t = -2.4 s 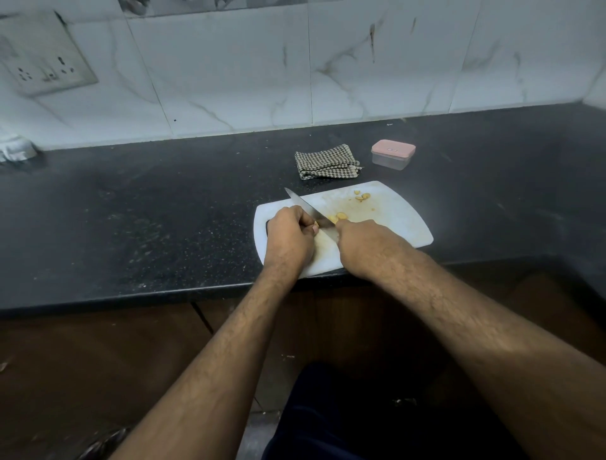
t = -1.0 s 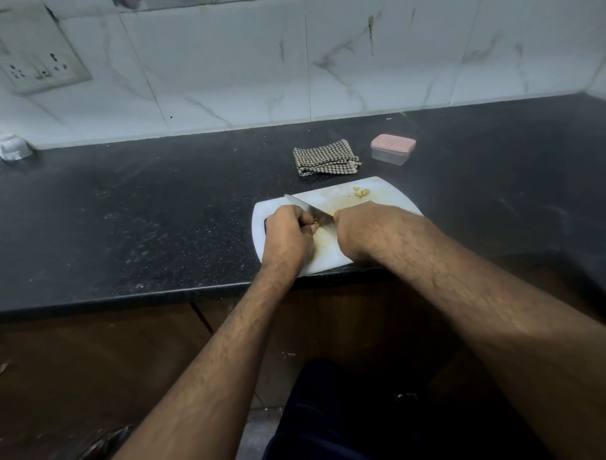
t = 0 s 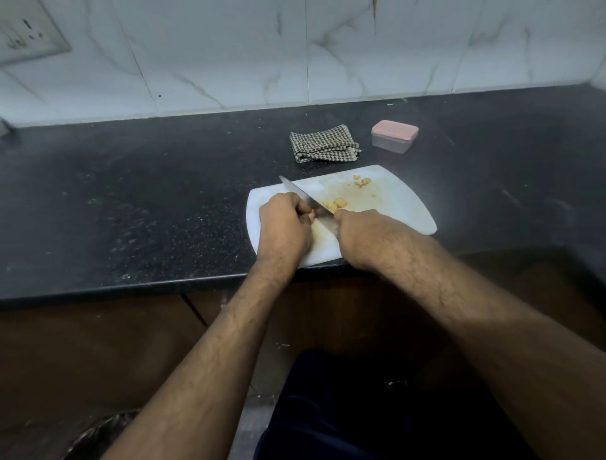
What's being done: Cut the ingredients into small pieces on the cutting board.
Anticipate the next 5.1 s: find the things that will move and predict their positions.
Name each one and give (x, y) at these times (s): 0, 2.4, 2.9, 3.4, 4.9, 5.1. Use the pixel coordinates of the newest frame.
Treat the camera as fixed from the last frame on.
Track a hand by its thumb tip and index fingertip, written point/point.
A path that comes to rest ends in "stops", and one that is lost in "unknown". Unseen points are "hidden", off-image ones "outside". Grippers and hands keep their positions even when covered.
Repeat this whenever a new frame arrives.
steel kitchen knife with black handle: (317, 207) hidden (322, 201) (349, 197) (347, 189) (346, 187)
left hand: (303, 212)/(311, 216) (298, 214)/(307, 217) (304, 212)/(309, 214) (314, 214)/(302, 206) (313, 202)/(316, 202) (315, 201)/(315, 202)

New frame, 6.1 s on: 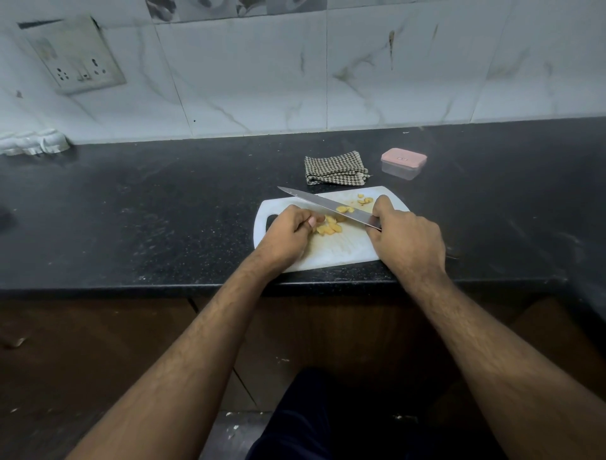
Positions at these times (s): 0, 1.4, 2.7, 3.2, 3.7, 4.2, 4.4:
steel kitchen knife with black handle: (348, 212) (348, 212) (348, 213) (351, 212) (365, 217) (358, 218) (358, 221)
left hand: (314, 216)/(323, 215) (318, 228)/(322, 226) (303, 226)/(321, 216) (316, 220)/(312, 203) (351, 212)/(354, 198) (354, 196)/(352, 200) (360, 192)/(355, 202)
right hand: (367, 223)/(376, 211) (367, 222)/(377, 211) (369, 222)/(378, 213) (367, 223)/(381, 202) (353, 223)/(382, 202) stops

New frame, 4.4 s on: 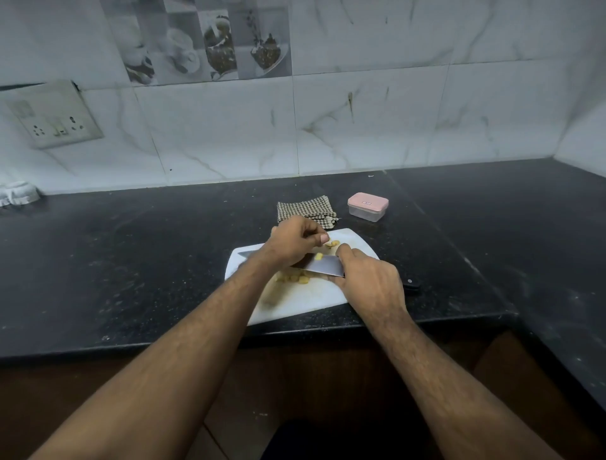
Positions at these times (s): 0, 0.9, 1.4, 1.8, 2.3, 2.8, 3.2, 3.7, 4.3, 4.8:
steel kitchen knife with black handle: (327, 266) (325, 267) (321, 256) (311, 256) (309, 257) (282, 257) (290, 258) (287, 265) stops
left hand: (327, 238)/(323, 248) (317, 238)/(316, 243) (290, 221)/(294, 216) (289, 272)/(290, 266) (289, 280)/(290, 276) (285, 277)/(285, 270) (282, 279)/(286, 272) (282, 276)/(284, 268) (281, 275)/(281, 272) (279, 275)/(279, 277)
right hand: (326, 269)/(342, 247) (327, 268)/(340, 257) (325, 265)/(341, 261) (326, 264)/(340, 262) (327, 265)/(336, 261) (298, 267)/(306, 273) (301, 275)/(305, 268) (300, 287)/(301, 281) (300, 293)/(300, 279) (300, 293)/(300, 280)

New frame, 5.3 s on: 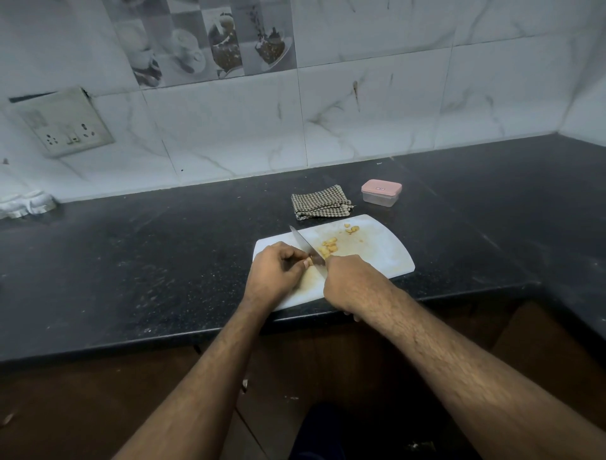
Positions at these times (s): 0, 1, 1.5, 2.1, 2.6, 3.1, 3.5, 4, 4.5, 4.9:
right hand: (332, 280)/(328, 266) (335, 275)/(331, 269) (332, 281)/(329, 267) (335, 281)/(330, 267) (335, 283)/(329, 265) (343, 282)/(325, 259) (337, 285)/(320, 255) (341, 279)/(333, 267) (337, 265)/(337, 262) (331, 265)/(334, 262)

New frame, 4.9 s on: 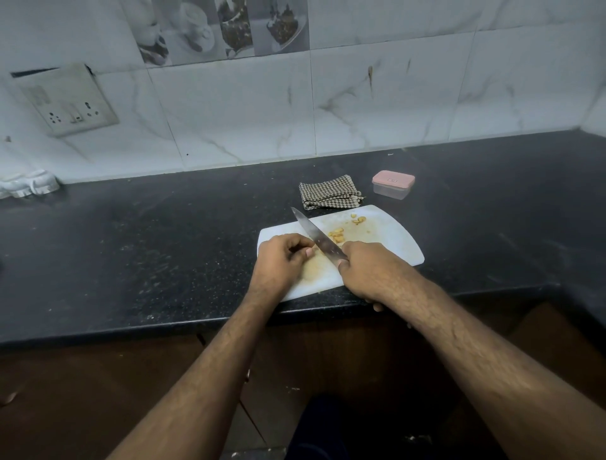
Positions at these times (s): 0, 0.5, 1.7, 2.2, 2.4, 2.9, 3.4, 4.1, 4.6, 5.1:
steel kitchen knife with black handle: (326, 244) (325, 248) (323, 254) (341, 240) (338, 236) (340, 229) (343, 233) (346, 239) (346, 237) (357, 220)
left hand: (311, 249)/(314, 245) (309, 254)/(311, 251) (307, 251)/(310, 254) (307, 242)/(308, 243) (315, 250)/(310, 250) (315, 253)/(311, 248) (322, 250)/(320, 250) (305, 229)/(299, 223) (311, 205)/(310, 210) (319, 227)/(314, 224)
right hand: (340, 258)/(343, 255) (342, 264)/(342, 260) (344, 274)/(341, 264) (358, 251)/(359, 253) (360, 244)/(363, 250) (362, 235)/(361, 225) (365, 235)/(363, 228) (359, 240)/(364, 229) (364, 240)/(366, 231) (380, 233)/(376, 223)

